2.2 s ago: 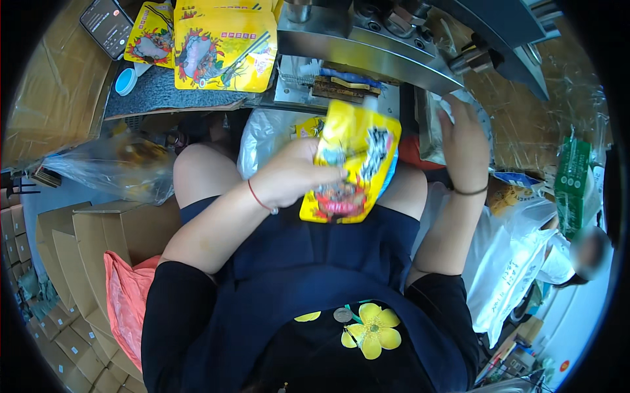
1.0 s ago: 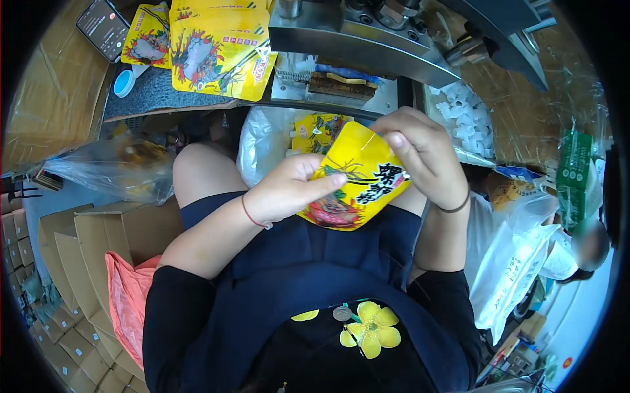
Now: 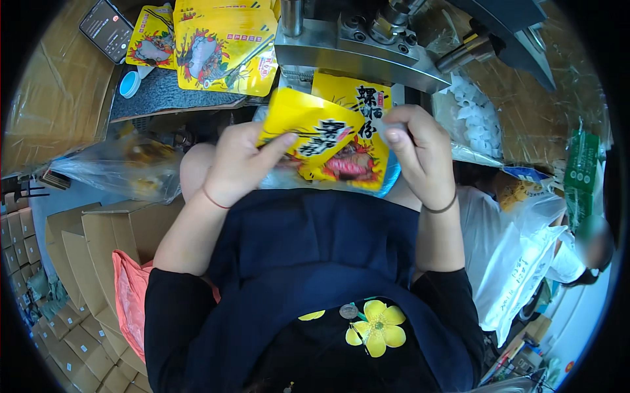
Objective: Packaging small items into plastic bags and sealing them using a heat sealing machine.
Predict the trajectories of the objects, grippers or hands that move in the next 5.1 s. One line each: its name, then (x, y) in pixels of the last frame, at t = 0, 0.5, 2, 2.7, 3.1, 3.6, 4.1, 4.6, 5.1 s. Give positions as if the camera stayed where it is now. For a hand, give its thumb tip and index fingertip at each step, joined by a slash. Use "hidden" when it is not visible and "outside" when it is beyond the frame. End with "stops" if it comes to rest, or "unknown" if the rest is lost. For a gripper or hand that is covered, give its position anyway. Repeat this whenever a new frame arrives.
yellow printed pouch: (308, 133) (346, 157) (322, 130) (322, 130) (322, 130) hidden hidden hidden hidden
yellow printed pouch: (225, 56) (225, 56) (232, 77) (369, 182) (359, 163) (348, 132) (348, 132) hidden hidden
yellow printed pouch: hidden hidden hidden (228, 56) (228, 56) (230, 55) (344, 134) (353, 141) (347, 132)
yellow printed pouch: hidden hidden hidden hidden hidden hidden (227, 51) (227, 51) (241, 81)
white plastic spout: (391, 129) (394, 141) hidden hidden hidden hidden hidden hidden hidden
white plastic spout: hidden hidden (468, 117) (396, 132) (380, 105) hidden hidden hidden hidden
white plastic spout: hidden hidden hidden hidden hidden (466, 121) (383, 112) (365, 77) hidden
left hand: (292, 136)/(296, 133) (342, 158)/(342, 153) (246, 102)/(248, 72) (364, 182)/(376, 181) (355, 172)/(366, 161) (262, 93)/(247, 53) (333, 157)/(324, 156) (350, 154)/(364, 141) (250, 103)/(250, 76)
right hand: (395, 126)/(398, 119) (409, 129)/(410, 128) (465, 120)/(468, 110) (406, 129)/(403, 128) (461, 114)/(466, 101) (465, 124)/(466, 107) (393, 122)/(395, 117) (458, 126)/(462, 108) (465, 123)/(463, 108)

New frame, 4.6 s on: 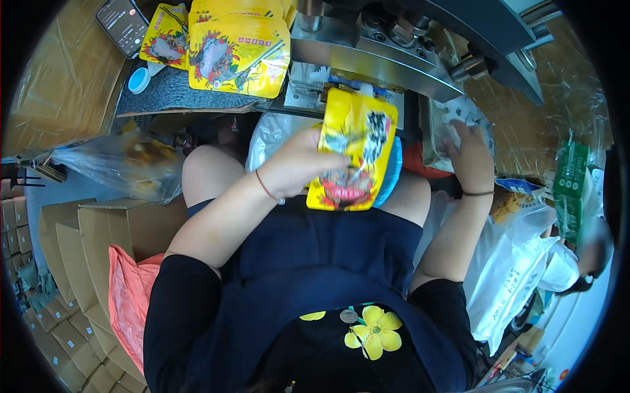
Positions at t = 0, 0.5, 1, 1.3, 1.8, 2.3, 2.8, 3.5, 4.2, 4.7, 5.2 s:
yellow printed pouch: (237, 59) (250, 87) (347, 164) (357, 178) (331, 145) (331, 145) (331, 145) (331, 145) hidden hidden hidden
yellow printed pouch: hidden hidden (237, 56) (237, 56) (238, 57) (308, 115) (357, 162) (369, 192) (347, 140) (347, 140) hidden
yellow printed pouch: hidden hidden hidden hidden hidden (238, 54) (238, 54) (238, 54) (246, 80) (349, 164) (347, 137)
white plastic spout: hidden (455, 124) (370, 121) (381, 124) hidden hidden hidden hidden hidden hidden hidden
white plastic spout: hidden hidden hidden hidden (455, 125) (399, 129) (421, 135) (400, 145) hidden hidden hidden
white plastic spout: hidden hidden hidden hidden hidden hidden hidden hidden (464, 134) (369, 121) hidden
left hand: (349, 162)/(362, 150) (255, 110)/(257, 83) (335, 164)/(338, 160) (352, 179)/(362, 169) (274, 99)/(264, 61) (281, 130)/(280, 126) (332, 165)/(331, 159) (359, 201)/(369, 194) (256, 106)/(260, 82) (337, 169)/(337, 166) (345, 139)/(356, 126)
right hand: (450, 138)/(455, 121) (458, 135)/(456, 121) (387, 127)/(385, 118) (440, 122)/(442, 110) (453, 131)/(457, 121) (405, 125)/(402, 125) (427, 129)/(420, 125) (420, 131)/(416, 123) (460, 135)/(466, 124) (382, 125)/(381, 122) (439, 132)/(439, 118)

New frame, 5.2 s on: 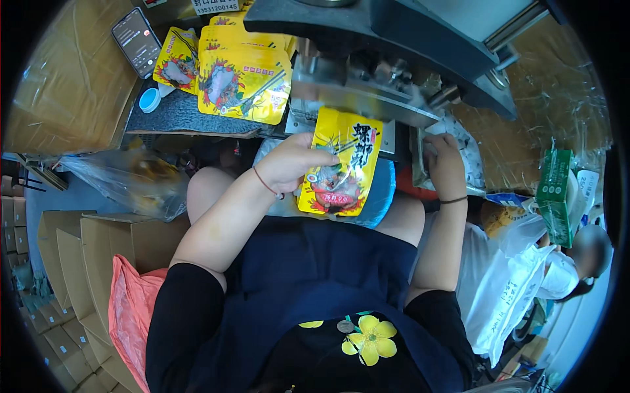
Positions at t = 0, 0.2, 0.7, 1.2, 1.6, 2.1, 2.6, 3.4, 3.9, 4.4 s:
yellow printed pouch: (244, 87) (244, 87) (301, 147) (357, 190) (359, 201) (342, 167) (346, 166) hidden hidden hidden
yellow printed pouch: hidden hidden (243, 84) (243, 84) (243, 84) (243, 84) (266, 126) (345, 182) (349, 157) (349, 157)
yellow printed pouch: hidden hidden hidden hidden hidden hidden (244, 85) (244, 85) (243, 82) (230, 83)
white plastic spout: hidden (435, 150) (396, 155) (382, 149) (386, 160) hidden hidden hidden hidden hidden
white plastic spout: hidden hidden hidden hidden hidden (436, 153) (449, 160) (359, 124) (353, 125) (348, 125)
left hand: (339, 163)/(349, 152) (300, 129)/(294, 107) (282, 165)/(283, 163) (348, 190)/(353, 189) (353, 207)/(359, 204) (329, 162)/(333, 146) (252, 150)/(257, 135) (341, 188)/(351, 175) (272, 88)/(257, 63) (262, 89)/(242, 56)
right hand: (429, 153)/(428, 140) (434, 154)/(433, 141) (407, 159)/(407, 147) (392, 154)/(391, 144) (389, 158)/(384, 153) (436, 155)/(435, 139) (440, 159)/(443, 149) (440, 158)/(446, 151) (434, 144)/(440, 126) (432, 146)/(438, 131)

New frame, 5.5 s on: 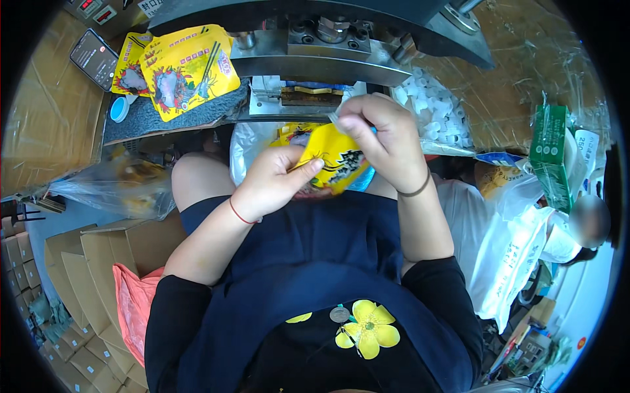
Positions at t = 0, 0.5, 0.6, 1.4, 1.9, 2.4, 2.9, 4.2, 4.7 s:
yellow printed pouch: (330, 161) (312, 143) (310, 138) (336, 122) (336, 122) hidden hidden hidden hidden
yellow printed pouch: (193, 79) (193, 79) (193, 79) (299, 151) (334, 178) (317, 140) (317, 140) (317, 140) hidden
yellow printed pouch: hidden hidden hidden (192, 78) (192, 78) (192, 78) (218, 113) (332, 182) (315, 141)
white plastic spout: (339, 121) (315, 86) (315, 87) (317, 91) hidden hidden hidden hidden hidden
white plastic spout: hidden hidden hidden hidden hidden hidden (436, 107) (350, 130) hidden
left hand: (321, 165)/(325, 160) (309, 148)/(320, 135) (308, 136)/(318, 123) (283, 161)/(278, 156) (326, 183)/(337, 173) (271, 115)/(258, 96) (207, 131)/(206, 114) (325, 185)/(336, 178) (246, 99)/(227, 80)
right hand: (350, 114)/(350, 114) (411, 105)/(409, 93) (407, 108)/(404, 92) (372, 132)/(369, 124) (400, 117)/(401, 96) (414, 119)/(412, 103) (430, 112)/(435, 99) (400, 114)/(395, 101) (413, 111)/(414, 99)

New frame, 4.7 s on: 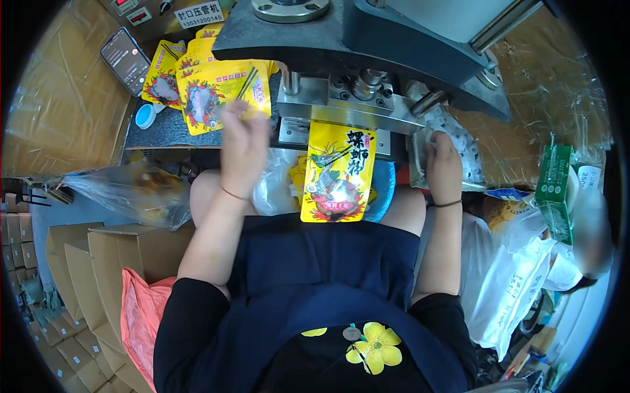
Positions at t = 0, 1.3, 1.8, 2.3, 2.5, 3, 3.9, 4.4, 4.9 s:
yellow printed pouch: (224, 95) (368, 175) (450, 227) (450, 227) hidden hidden hidden hidden hidden
yellow printed pouch: hidden (242, 95) (216, 103) (282, 172) (328, 210) (341, 183) (326, 173) stops
yellow printed pouch: hidden hidden hidden (227, 105) (227, 105) (227, 105) (310, 178) (361, 209) (360, 210)
white plastic spout: hidden hidden hidden hidden (351, 165) (346, 125) hidden hidden hidden
white plastic spout: hidden hidden hidden hidden hidden hidden (364, 166) (390, 163) (377, 168)
left hand: (275, 126)/(257, 105) (333, 173)/(343, 159) (226, 125)/(223, 98) (261, 173)/(258, 174) (314, 204)/(312, 200) (335, 196)/(345, 181) (300, 185)/(299, 179) (353, 210)/(357, 208) (353, 213)/(353, 213)
right hand: (429, 146)/(431, 135) (431, 164)/(433, 155) (411, 154)/(422, 140) (408, 157)/(411, 148) (360, 178)/(361, 167) (435, 146)/(436, 134) (371, 165)/(371, 159) (393, 162)/(391, 158) (387, 169)/(387, 162)

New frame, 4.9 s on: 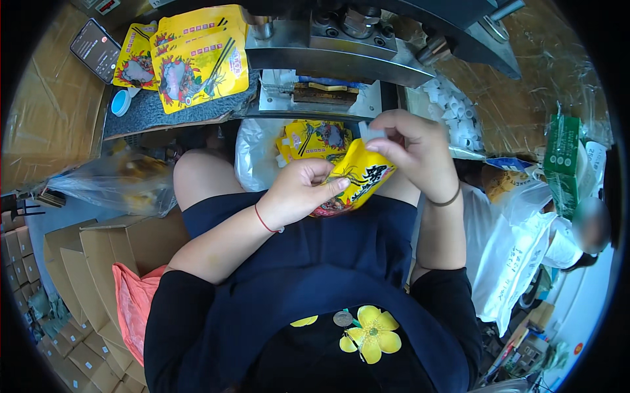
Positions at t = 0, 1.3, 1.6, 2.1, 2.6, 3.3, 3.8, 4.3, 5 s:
yellow printed pouch: (352, 179) (309, 146) (309, 146) (309, 146) hidden hidden hidden hidden hidden
yellow printed pouch: (203, 74) (269, 136) (332, 184) (352, 197) (324, 139) (332, 164) hidden hidden hidden
yellow printed pouch: hidden (202, 72) (202, 72) (202, 72) (202, 72) (325, 144) (327, 136) (320, 139) (320, 139)
white plastic spout: hidden (370, 141) (359, 128) (377, 144) hidden hidden hidden hidden hidden
white plastic spout: hidden hidden hidden hidden (401, 145) (341, 109) (332, 79) hidden hidden
left hand: (346, 183)/(346, 183) (261, 146)/(259, 140) (331, 181)/(334, 175) (355, 195)/(364, 187) (302, 117)/(301, 101) (311, 166)/(312, 162) (319, 148)/(331, 132) (186, 100)/(168, 67) unknown
right hand: (381, 133)/(381, 126) (389, 135)/(383, 125) (365, 132)/(361, 118) (386, 138)/(377, 124) (413, 131)/(405, 133) (357, 117)/(358, 115) (436, 125)/(437, 118) (455, 128)/(458, 117) unknown

